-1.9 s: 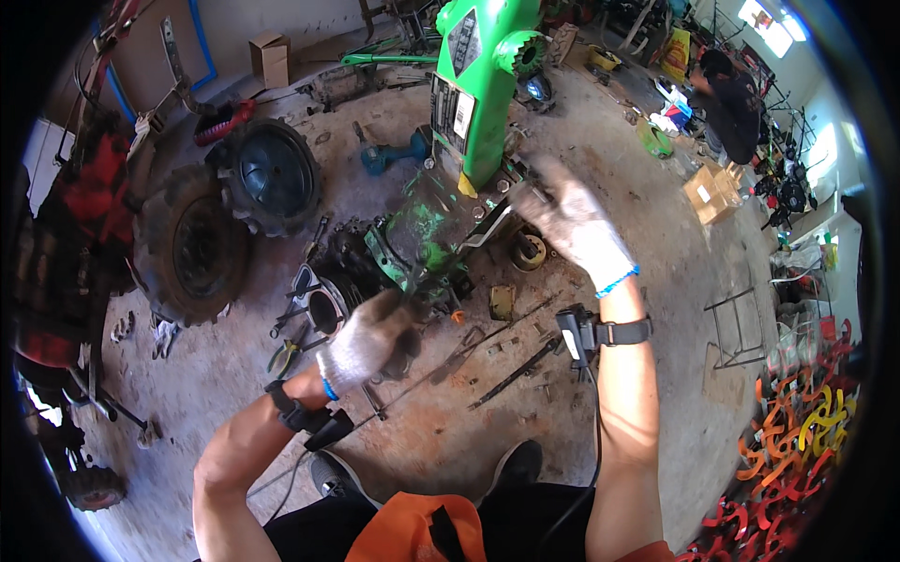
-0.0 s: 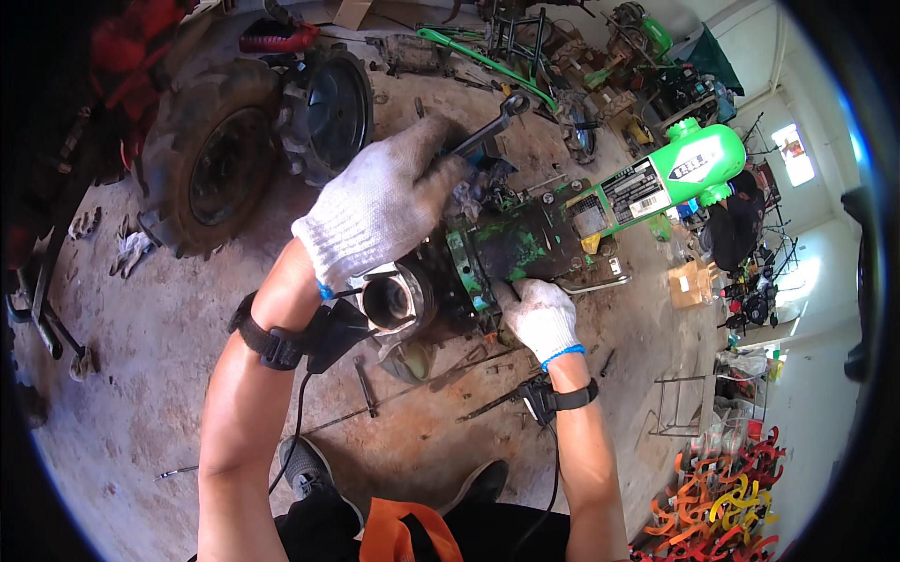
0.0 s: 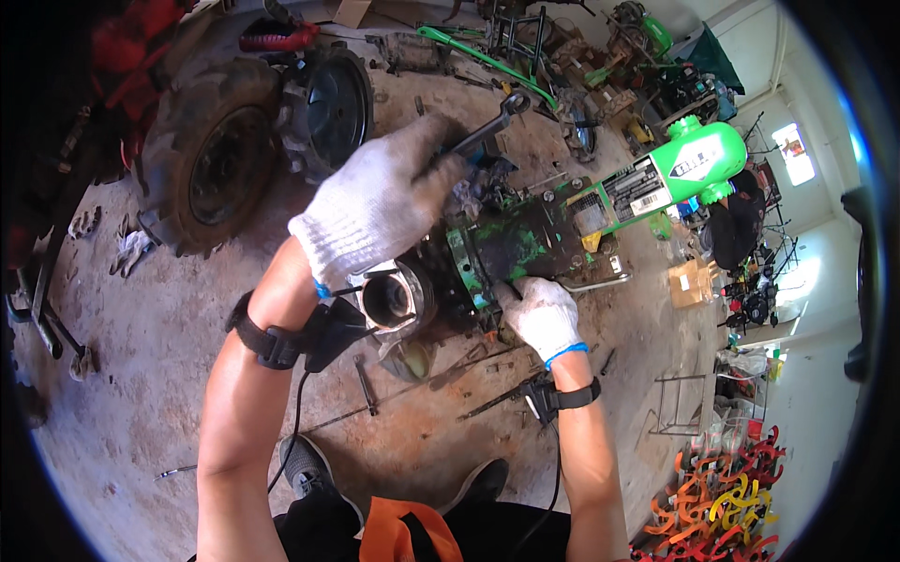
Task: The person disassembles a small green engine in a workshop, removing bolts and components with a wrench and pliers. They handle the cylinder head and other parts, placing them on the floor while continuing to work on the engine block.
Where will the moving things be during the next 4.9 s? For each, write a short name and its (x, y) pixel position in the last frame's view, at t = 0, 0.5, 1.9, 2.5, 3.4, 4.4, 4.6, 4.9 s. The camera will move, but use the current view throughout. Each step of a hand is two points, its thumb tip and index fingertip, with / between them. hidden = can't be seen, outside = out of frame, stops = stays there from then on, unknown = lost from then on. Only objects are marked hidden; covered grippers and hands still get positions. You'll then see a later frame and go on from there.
small metal ring wrench: (481, 132) (463, 161) (391, 192) (320, 260) (319, 269) (323, 283) stops
left hand: (450, 166)/(450, 140) (433, 185)/(444, 158) (364, 203)/(367, 192) (295, 279)/(304, 260) (304, 287)/(311, 278) (309, 296)/(316, 289) stops
right hand: (501, 286)/(515, 294) (494, 284)/(509, 289) (493, 271)/(502, 273) (447, 246)/(443, 232) (436, 217)/(441, 210) (446, 213)/(455, 210) (450, 212)/(458, 209) (453, 209)/(464, 207)

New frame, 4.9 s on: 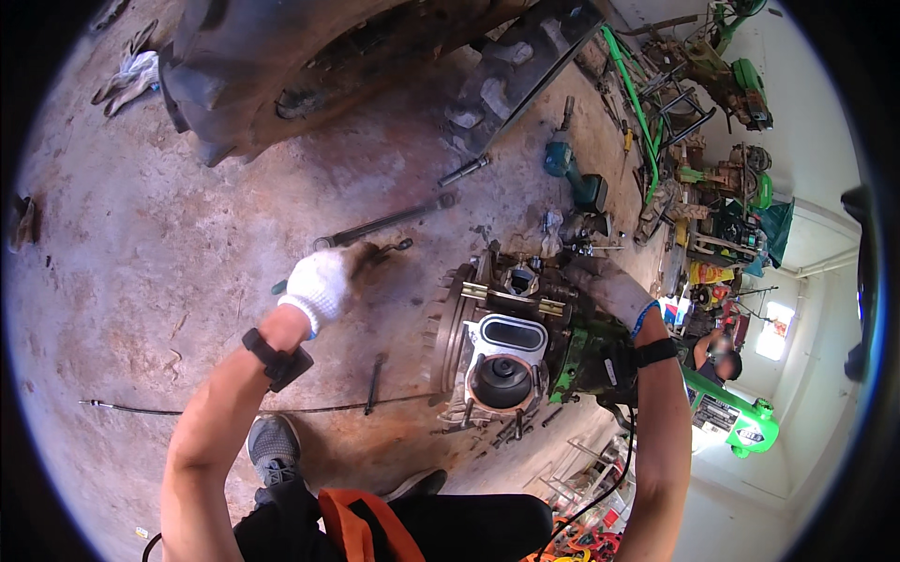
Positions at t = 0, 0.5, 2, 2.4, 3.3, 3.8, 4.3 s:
small metal ring wrench: (385, 250) (386, 282) (388, 314) (387, 312) (344, 353) (391, 432) (386, 430)
left hand: (366, 267)/(371, 253) (368, 295)/(375, 279) (377, 340)/(377, 310) (358, 344)/(369, 311) (335, 370)/(334, 349) (375, 444)/(373, 428) (374, 441)/(370, 425)
right hand: (569, 273)/(569, 267) (566, 269)/(570, 264) (564, 266)/(566, 257) (572, 270)/(562, 257) (529, 473)/(534, 451) (496, 442)/(497, 426) (490, 384)/(490, 386)

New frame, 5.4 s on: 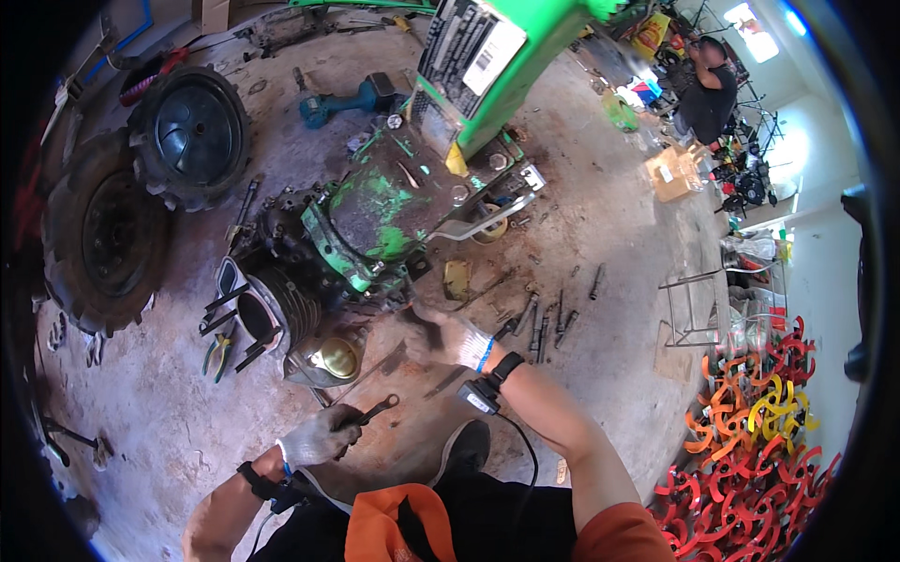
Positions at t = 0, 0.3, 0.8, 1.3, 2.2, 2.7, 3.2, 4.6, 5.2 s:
small metal ring wrench: (371, 413) (369, 397) (362, 388) (394, 312) (369, 321) (373, 324) (411, 311) (366, 350) (351, 351)
orange oil dipstick cap: (412, 302) (411, 306) (413, 306) (403, 309) (388, 314) (404, 307) hidden (426, 305) (419, 304)
left hand: (359, 430)/(362, 422) (359, 419)/(365, 412) (377, 398)/(370, 410) (408, 320)/(390, 321) (384, 323)/(387, 327) (386, 328)/(390, 338) (409, 322)/(394, 295) (382, 354)/(378, 343) (371, 354)/(367, 346)
right hand: (415, 305)/(409, 320) (417, 304)/(417, 325) (409, 306)/(397, 323) (397, 332)/(384, 319) (378, 328)/(362, 325) (387, 324)/(370, 333) (385, 325)/(371, 334) (408, 312)/(394, 331) (399, 312)/(395, 318)

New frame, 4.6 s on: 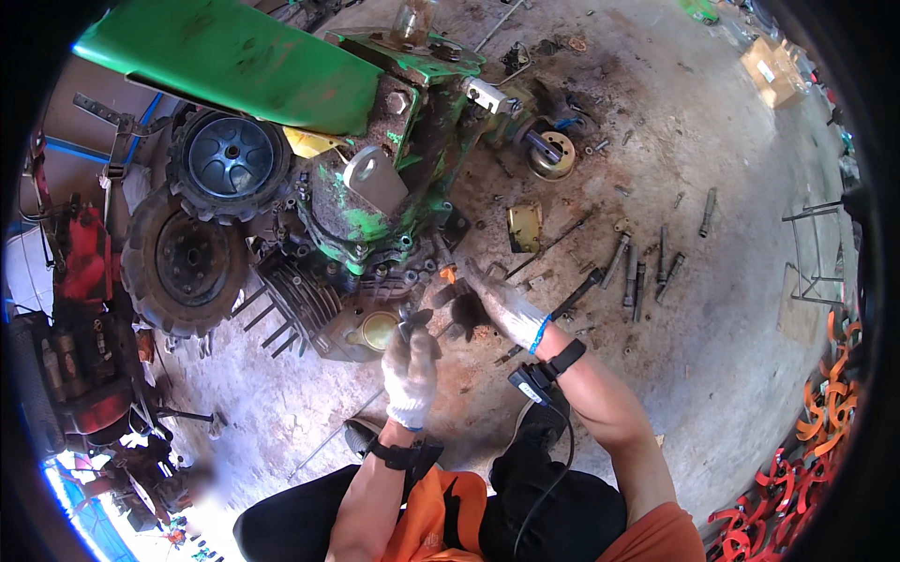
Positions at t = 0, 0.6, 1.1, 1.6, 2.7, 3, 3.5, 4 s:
small metal ring wrench: (406, 323) (389, 326) (389, 319) (384, 316) (378, 316) (376, 315) (373, 313) (368, 312)
left hand: (419, 328)/(425, 312) (404, 329)/(413, 317) (406, 324)/(413, 315) (403, 319)/(411, 315) (403, 316)/(411, 302) (402, 315)/(411, 301) (399, 314)/(408, 299) (397, 311)/(405, 297)
right hand: (452, 277)/(446, 297) (447, 277)/(451, 281) (440, 278)/(459, 279) (447, 285)/(458, 277) (445, 280)/(459, 290) (444, 280)/(451, 292) (445, 283)/(446, 296) (449, 297)/(461, 308)

